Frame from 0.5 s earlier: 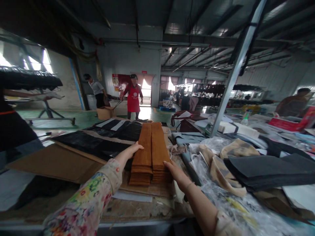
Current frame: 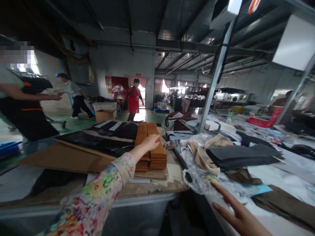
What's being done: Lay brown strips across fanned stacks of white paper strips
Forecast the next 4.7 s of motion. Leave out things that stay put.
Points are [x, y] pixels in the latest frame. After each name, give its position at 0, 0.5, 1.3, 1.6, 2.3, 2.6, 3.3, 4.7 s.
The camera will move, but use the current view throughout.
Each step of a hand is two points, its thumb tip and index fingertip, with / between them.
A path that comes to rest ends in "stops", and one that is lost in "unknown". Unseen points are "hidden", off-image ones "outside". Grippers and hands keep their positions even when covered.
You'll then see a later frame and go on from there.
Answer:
left hand: [160, 145]/[163, 138] outside unknown

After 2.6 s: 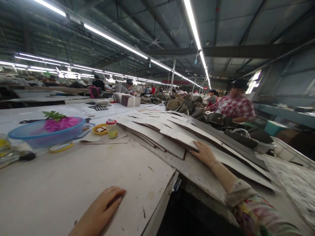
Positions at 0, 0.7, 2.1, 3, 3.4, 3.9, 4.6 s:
stack of white strips: [192, 140] [189, 141] [189, 140] [181, 135] [178, 135] [180, 135] [183, 135]
left hand: [120, 200]/[125, 194] [120, 200]/[125, 194] [120, 200]/[125, 196] [119, 201]/[125, 198] [119, 200]/[125, 196] [159, 146]/[159, 146] [163, 128]/[167, 132]
right hand: [190, 150]/[193, 141] [195, 150]/[193, 142] [201, 153]/[193, 142] [182, 141]/[182, 136] [182, 144]/[179, 139] [186, 142]/[183, 137] [187, 140]/[184, 135]

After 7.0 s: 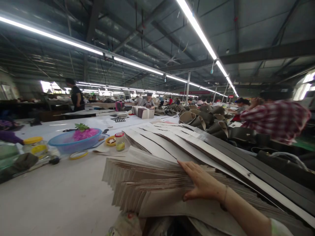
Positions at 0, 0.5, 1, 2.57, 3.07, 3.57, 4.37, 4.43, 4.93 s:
stack of white strips: [170, 193] [166, 201] [114, 213] outside outside outside outside outside outside
stack of white strips: hidden hidden hidden hidden hidden hidden hidden [92, 226] [112, 231]
right hand: [186, 201]/[178, 161] [184, 219]/[176, 170] outside/[122, 202] unknown

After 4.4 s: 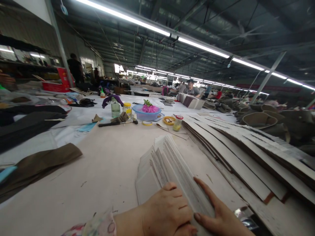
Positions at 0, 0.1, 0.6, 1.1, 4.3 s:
stack of white strips: [165, 187] [157, 186] [154, 193] [156, 195] [168, 210]
stack of white strips: hidden [188, 176] [204, 189] [218, 203] [218, 203]
left hand: [196, 235]/[182, 221] outside/[182, 221] [202, 231]/[189, 218] outside [162, 212]/[164, 215]
right hand: [199, 213]/[197, 179] [207, 210]/[204, 179] [225, 212]/[218, 191] [166, 170]/[161, 162] outside

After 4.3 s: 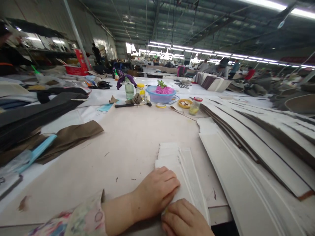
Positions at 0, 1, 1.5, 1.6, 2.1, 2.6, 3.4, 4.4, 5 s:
stack of white strips: [182, 187] [183, 201] [184, 202] [184, 202] [183, 201] [183, 198] [181, 201] [181, 197] [180, 198]
left hand: [176, 188]/[177, 190] [163, 166]/[162, 170] [178, 167]/[181, 160] [178, 169]/[184, 159] [179, 168]/[184, 166] [178, 175]/[183, 172] [168, 176]/[167, 168] [164, 180]/[163, 175] [152, 189]/[160, 177]
right hand: [169, 217]/[163, 221] [178, 200]/[172, 203] [178, 199]/[173, 202] [177, 198]/[172, 202] [177, 200]/[173, 202] [177, 199]/[173, 203] [173, 179]/[171, 163] [171, 179]/[164, 170] [166, 184]/[159, 173]

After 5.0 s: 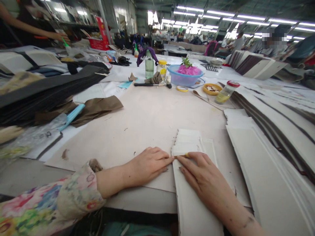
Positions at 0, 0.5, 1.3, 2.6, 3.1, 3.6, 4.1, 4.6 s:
left hand: [167, 171]/[175, 162] [172, 151]/[174, 152] [183, 152]/[191, 140] [196, 162]/[202, 160] [196, 167]/[200, 167] [186, 164]/[188, 157] [187, 163]/[185, 164] [180, 165]/[181, 163]
right hand: [182, 170]/[176, 158] [186, 169]/[180, 156] [188, 168]/[185, 157] [194, 182]/[189, 173] [202, 179]/[193, 176] [198, 166]/[195, 151] [193, 166]/[187, 161] [192, 168]/[180, 158]

